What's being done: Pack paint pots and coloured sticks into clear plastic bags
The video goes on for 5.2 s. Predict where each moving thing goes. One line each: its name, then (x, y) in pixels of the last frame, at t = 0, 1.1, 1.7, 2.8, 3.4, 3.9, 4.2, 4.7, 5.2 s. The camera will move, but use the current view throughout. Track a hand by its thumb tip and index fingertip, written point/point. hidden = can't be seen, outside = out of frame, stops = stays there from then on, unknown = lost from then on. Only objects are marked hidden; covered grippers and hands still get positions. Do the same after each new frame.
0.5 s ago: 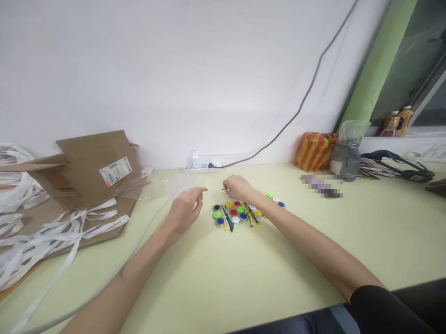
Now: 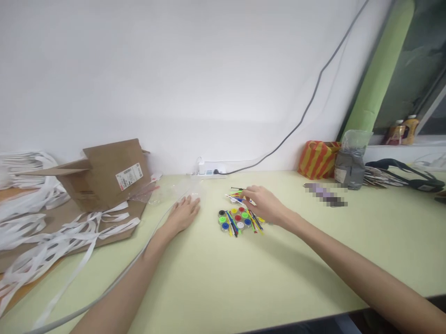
clear plastic bag: (188, 192) (237, 197) (255, 203) (250, 220) (220, 196) (211, 197) (209, 190) (201, 184) (202, 184)
left hand: (198, 207)/(199, 200) (227, 214)/(241, 213) (226, 208)/(234, 194) (231, 226)/(255, 212) (212, 211)/(213, 182) (207, 205)/(201, 178) (207, 205)/(198, 177) (214, 202)/(197, 178) (212, 200)/(217, 187)
right hand: (246, 201)/(242, 203) (253, 200)/(251, 189) (255, 211)/(249, 214) unknown

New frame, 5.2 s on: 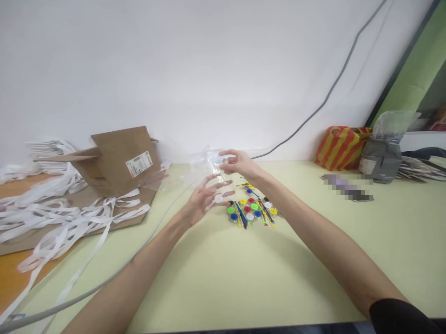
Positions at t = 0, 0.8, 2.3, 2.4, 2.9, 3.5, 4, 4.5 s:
blue paint pot with attached stick: (249, 191) (249, 191) (228, 163) (227, 162) (230, 147) (225, 165) (213, 173) (205, 186)
left hand: (219, 189)/(225, 175) (216, 190)/(211, 180) (213, 195)/(216, 185) (214, 195)/(216, 185) (222, 193)/(220, 191) (220, 192)/(218, 186) (222, 194)/(220, 184) (218, 188)/(212, 185)
right hand: (221, 167)/(219, 156) (253, 193)/(252, 190) (235, 162)/(234, 164) (235, 159)/(235, 165) (237, 145)/(236, 149) (233, 159)/(230, 166) (230, 166)/(218, 173) (244, 175)/(238, 174)

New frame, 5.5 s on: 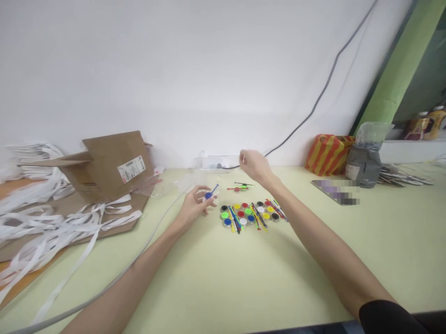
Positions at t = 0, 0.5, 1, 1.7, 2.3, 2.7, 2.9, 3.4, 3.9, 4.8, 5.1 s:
clear plastic bag: (206, 182) (210, 183) (208, 183) (209, 184) (207, 183) (209, 183) (209, 183) (207, 182) (209, 184) (215, 186) (215, 186)
blue paint pot with attached stick: (208, 195) (213, 199) (210, 198) (211, 199) (209, 197) (211, 199) (211, 199) (209, 198) (211, 200) (216, 204) (217, 204)
yellow paint pot with attached stick: (230, 178) (220, 166) (209, 190) (212, 192) (211, 190) (214, 192) (213, 193) (212, 191) (214, 194) (220, 198) (221, 198)
red paint pot with attached stick: (238, 189) (238, 189) (237, 189) (236, 159) (222, 156) (220, 165) (209, 191) (203, 194) (206, 196) (212, 199) (214, 197)
green paint pot with attached stick: (244, 187) (244, 187) (244, 187) (244, 187) (244, 187) (244, 187) (244, 187) (244, 188) (237, 172) (220, 171) (213, 190)
left hand: (217, 197)/(211, 191) (221, 203)/(216, 192) (219, 199)/(214, 189) (221, 201)/(215, 190) (217, 198)/(212, 188) (219, 200)/(214, 190) (220, 200)/(214, 189) (219, 197)/(212, 188) (220, 201)/(214, 189) (225, 206)/(221, 192) (226, 206)/(221, 192)
right hand: (244, 162)/(241, 163) (222, 157)/(221, 158) (239, 186)/(237, 183) (237, 158)/(238, 159) (228, 147)/(229, 150) (226, 155)/(223, 154) (227, 153)/(221, 148) (253, 189)/(248, 187) (244, 169)/(243, 176) (219, 161)/(224, 165) (218, 164)/(213, 160)

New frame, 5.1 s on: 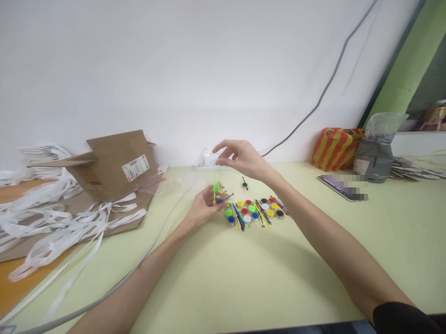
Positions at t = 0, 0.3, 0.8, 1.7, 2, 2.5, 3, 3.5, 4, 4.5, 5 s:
clear plastic bag: (217, 184) (212, 182) (212, 182) (217, 182) (213, 183) (231, 205) (237, 221) (241, 222) (239, 225) (237, 230) (236, 231)
blue paint pot with attached stick: (220, 201) hidden hidden hidden hidden (232, 216) (242, 233) (244, 234) (241, 238) (239, 243) (237, 242)
red paint pot with attached stick: (217, 194) (219, 191) (217, 192) hidden hidden hidden (232, 233) (234, 234) (230, 237) stops
green paint pot with attached stick: (216, 187) (212, 190) (211, 191) (216, 195) (212, 190) (231, 195) (235, 223) (240, 226) (237, 229) stops
black paint pot with attached stick: (245, 185) (245, 185) (240, 179) (224, 176) (214, 182) hidden hidden hidden hidden hidden hidden
left hand: (229, 204)/(224, 189) (225, 196)/(218, 186) (222, 193)/(216, 189) (228, 199)/(218, 188) (223, 194)/(216, 184) (236, 200)/(237, 199) (228, 193)/(235, 200) (232, 192)/(237, 193) (229, 193)/(229, 191) (235, 196)/(222, 194) (238, 201)/(236, 201)
right hand: (219, 160)/(215, 157) (240, 152)/(233, 151) (249, 178)/(244, 177) (224, 152)/(219, 147) (230, 145)/(225, 137) (240, 191)/(239, 197) (247, 192)/(250, 204) (250, 192)/(251, 195) (256, 195)/(251, 193) (249, 192)/(250, 189) (241, 197)/(245, 209)

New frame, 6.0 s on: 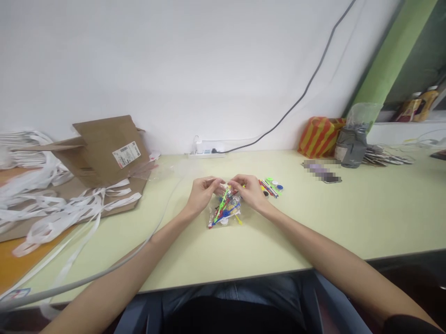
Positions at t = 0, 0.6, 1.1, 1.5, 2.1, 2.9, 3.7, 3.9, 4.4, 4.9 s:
clear plastic bag: (224, 206) (225, 200) (223, 203) (235, 167) stops
blue paint pot with attached stick: (226, 213) (225, 209) (224, 211) (233, 177) hidden hidden hidden hidden hidden hidden
green paint pot with attached stick: (222, 204) (222, 200) (220, 203) (235, 170) hidden hidden hidden hidden hidden hidden
left hand: (224, 180)/(225, 185) (218, 175)/(221, 183) (214, 174)/(215, 186) (208, 173)/(210, 182) (209, 174)/(213, 181) (217, 190)/(222, 189) (217, 190)/(220, 190) (217, 191)/(220, 190) (217, 190)/(220, 188) (223, 204)/(225, 199)
right hand: (228, 182)/(229, 188) (233, 176)/(233, 183) (231, 175)/(232, 182) (247, 156)/(245, 160) (247, 159)/(248, 156) (243, 184)/(236, 180) (229, 204)/(231, 201) (228, 202)/(232, 202) (229, 199)/(232, 202) (233, 188)/(234, 192)

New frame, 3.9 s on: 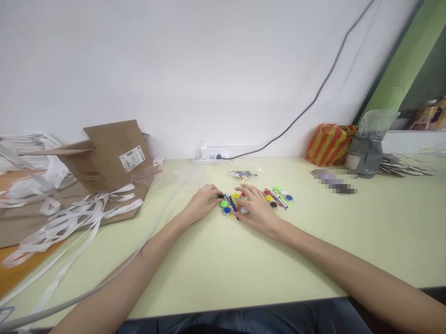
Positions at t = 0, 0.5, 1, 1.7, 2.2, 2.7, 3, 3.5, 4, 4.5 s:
blue paint pot: (226, 211) (226, 211) (226, 210) (223, 194) (228, 197) (229, 199) (231, 198) (230, 196) (209, 187) hidden
blue stick: (233, 205) (233, 205) (236, 204) (236, 191) (228, 203) (229, 202) (230, 202) (228, 199) (211, 186) hidden
left hand: (223, 199)/(226, 198) (223, 198)/(226, 196) (230, 214)/(231, 208) (226, 198)/(224, 195) (231, 199)/(234, 197) (237, 203)/(237, 199) (238, 203)/(239, 198) (235, 199)/(238, 197) (214, 188)/(213, 187) (227, 204)/(227, 202)
right hand: (235, 212)/(239, 212) (236, 209)/(239, 212) (240, 197)/(241, 201) (248, 187)/(249, 190) (241, 196)/(243, 196) (243, 195)/(245, 194) (242, 194)/(244, 195) (243, 194)/(244, 196) (249, 196)/(242, 190) (240, 204)/(236, 206)

